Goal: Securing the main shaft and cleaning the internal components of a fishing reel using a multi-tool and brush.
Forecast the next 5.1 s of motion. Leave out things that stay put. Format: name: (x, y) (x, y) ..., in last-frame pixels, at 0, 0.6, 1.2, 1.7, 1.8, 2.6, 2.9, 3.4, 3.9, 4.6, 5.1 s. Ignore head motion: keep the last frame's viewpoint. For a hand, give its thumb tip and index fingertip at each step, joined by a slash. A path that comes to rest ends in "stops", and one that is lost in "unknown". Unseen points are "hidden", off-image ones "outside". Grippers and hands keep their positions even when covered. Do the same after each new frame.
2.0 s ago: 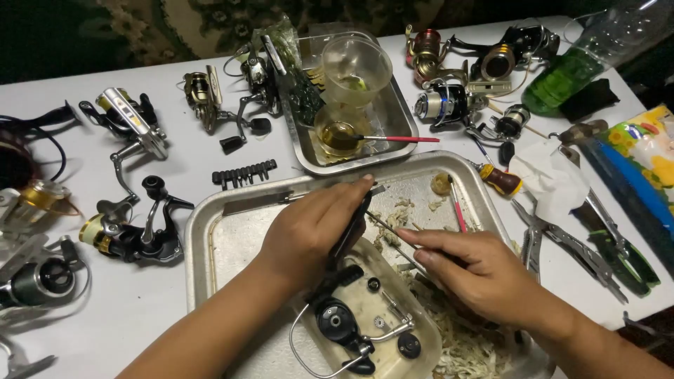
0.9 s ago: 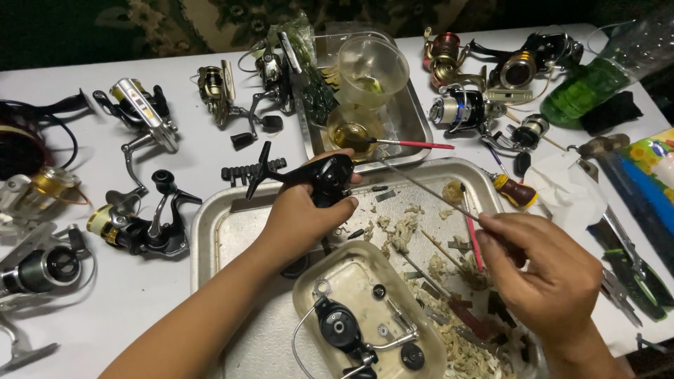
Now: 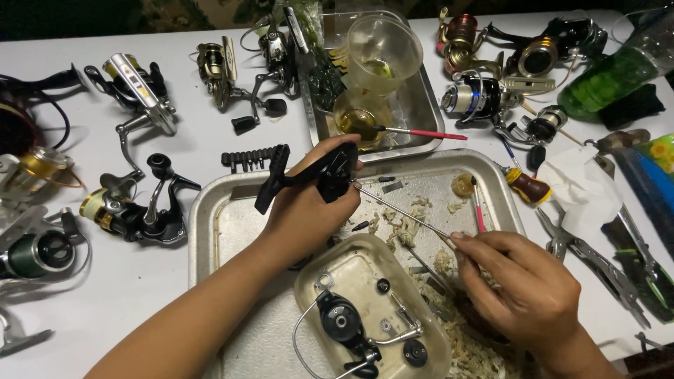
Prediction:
long red-handled screwdriver: (449, 237) (440, 236) (448, 241) (456, 236) (457, 238) (454, 240) (455, 239) (448, 245) (448, 249) (445, 247) (432, 244)
left hand: (348, 190)/(359, 138) (345, 190)/(359, 139) (345, 184)/(353, 133) (348, 186)/(355, 137) (351, 188)/(355, 138) (346, 188)/(355, 139) (353, 189)/(353, 136) (361, 174)/(354, 139) (367, 184)/(365, 147) (362, 186)/(361, 144) (349, 175)/(357, 141)
right hand: (461, 252)/(459, 240) (454, 259)/(450, 241) (454, 252)/(462, 238) (461, 248)/(468, 232) (466, 252)/(465, 233) (465, 255)/(471, 234) (453, 257)/(463, 231) (453, 257)/(436, 237) (467, 249)/(434, 244) stops

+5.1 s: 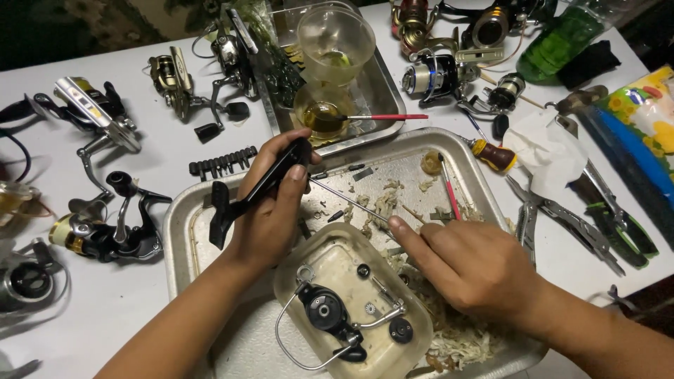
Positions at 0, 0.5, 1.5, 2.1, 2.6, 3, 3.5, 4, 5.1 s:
black fishing reel body: (284, 168) (286, 168) (304, 186) (267, 163) (189, 131) (186, 131) (186, 130) (190, 147) (333, 183)
long red-handled screwdriver: (392, 222) (413, 226) (386, 216) (400, 194) (413, 257) (425, 261) (444, 266) (471, 274) hidden
short metal screwdriver bit: hidden hidden hidden hidden (271, 188) (271, 188) hidden hidden (373, 189)
left hand: (298, 166)/(306, 132) (302, 169)/(308, 132) (321, 189)/(324, 146) (284, 165)/(286, 122) (175, 125)/(187, 92) (166, 125)/(178, 91) (166, 128)/(178, 94) (180, 138)/(180, 123) (338, 196)/(337, 136)
right hand: (419, 239)/(395, 222) (408, 241)/(392, 213) (410, 230)/(387, 211) (427, 211)/(396, 193) (419, 259)/(413, 235) (296, 196)/(284, 191) (269, 189)/(272, 197) (478, 178)/(458, 159) (386, 196)/(383, 180)

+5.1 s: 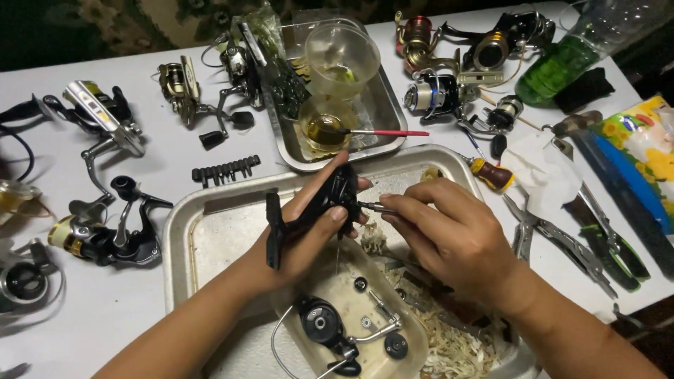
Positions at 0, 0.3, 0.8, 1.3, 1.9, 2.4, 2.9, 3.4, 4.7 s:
black fishing reel body: (337, 198) (338, 198) (341, 201) (340, 202) (344, 197) (345, 197) (348, 201) (351, 203) (353, 206)
left hand: (342, 212)/(342, 152) (344, 210)/(346, 152) (351, 214)/(351, 156) (353, 215)/(350, 155) (357, 213)/(353, 155) (355, 212)/(352, 154) (360, 218)/(354, 162) (361, 221)/(355, 163) (359, 233)/(362, 167)
right hand: (388, 213)/(386, 197) (388, 214)/(388, 198) (397, 219)/(383, 203) (379, 216)/(384, 202) (371, 225)/(374, 199) (374, 219)/(372, 195) (371, 222)/(371, 210) (377, 210)/(367, 225) (377, 205)/(370, 230)

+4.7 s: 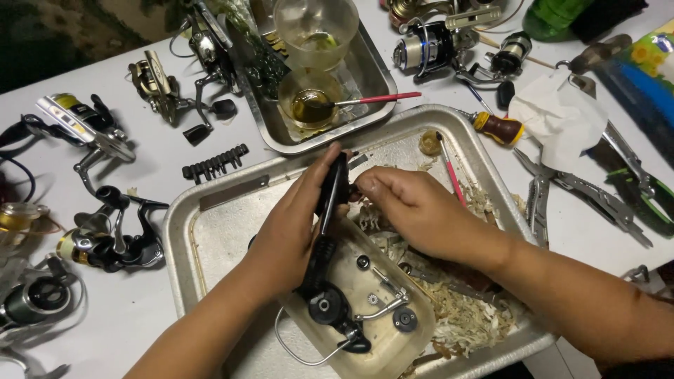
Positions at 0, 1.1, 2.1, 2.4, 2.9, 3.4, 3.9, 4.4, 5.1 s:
black fishing reel body: (335, 189) (312, 181) (303, 190) (297, 192) (303, 203) (323, 223) (304, 208) (319, 225) (309, 206)
short metal screwdriver bit: (355, 189) (352, 191) (333, 205) (329, 206) (336, 209) stops
left hand: (346, 216)/(339, 146) (315, 182)/(332, 153) (308, 179)/(322, 175) (311, 184)/(320, 173) (322, 201)/(322, 179) (338, 227)/(335, 192) (322, 209)/(324, 180) (338, 227)/(333, 189) (312, 205)/(324, 178)
right hand: (363, 184)/(361, 210) (369, 201)/(353, 186) (350, 210)/(341, 196) (343, 213)/(338, 195) (351, 215)/(339, 204) (344, 213)/(329, 233) (346, 230)/(336, 197) (351, 232)/(342, 219) (346, 226)/(332, 201)

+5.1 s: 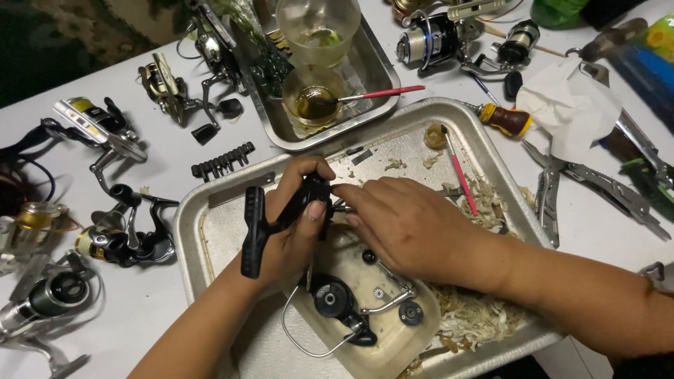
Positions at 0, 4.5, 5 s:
right hand: (350, 220)/(336, 195) (670, 239)/(666, 210) (617, 202)/(616, 181)

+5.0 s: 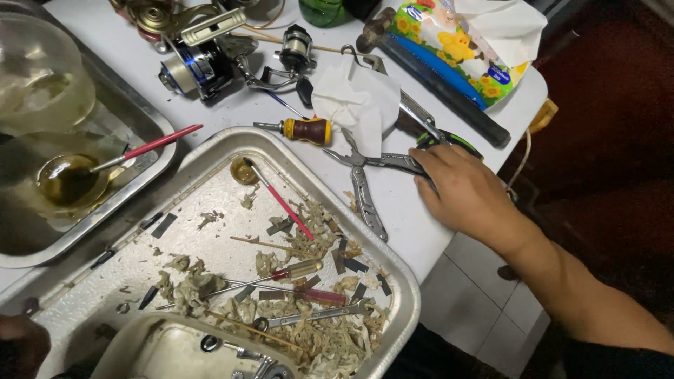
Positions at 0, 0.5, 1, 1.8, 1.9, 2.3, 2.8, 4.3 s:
black fishing reel body: hidden outside outside outside outside (53, 293) (101, 311) (155, 318)
silver multi-tool pliers: (377, 162) (382, 162) (418, 155) (365, 14) (313, 13) outside (266, 3) (70, 124)
crumpled white tissue: (356, 102) (356, 102) (403, 109) hidden hidden hidden hidden hidden
right hand: (419, 177)/(414, 158) (408, 181)/(406, 170) (437, 190)/(395, 162) (375, 66)/(350, 50) (330, 67)/(342, 77) outside (333, 46)/outside unknown

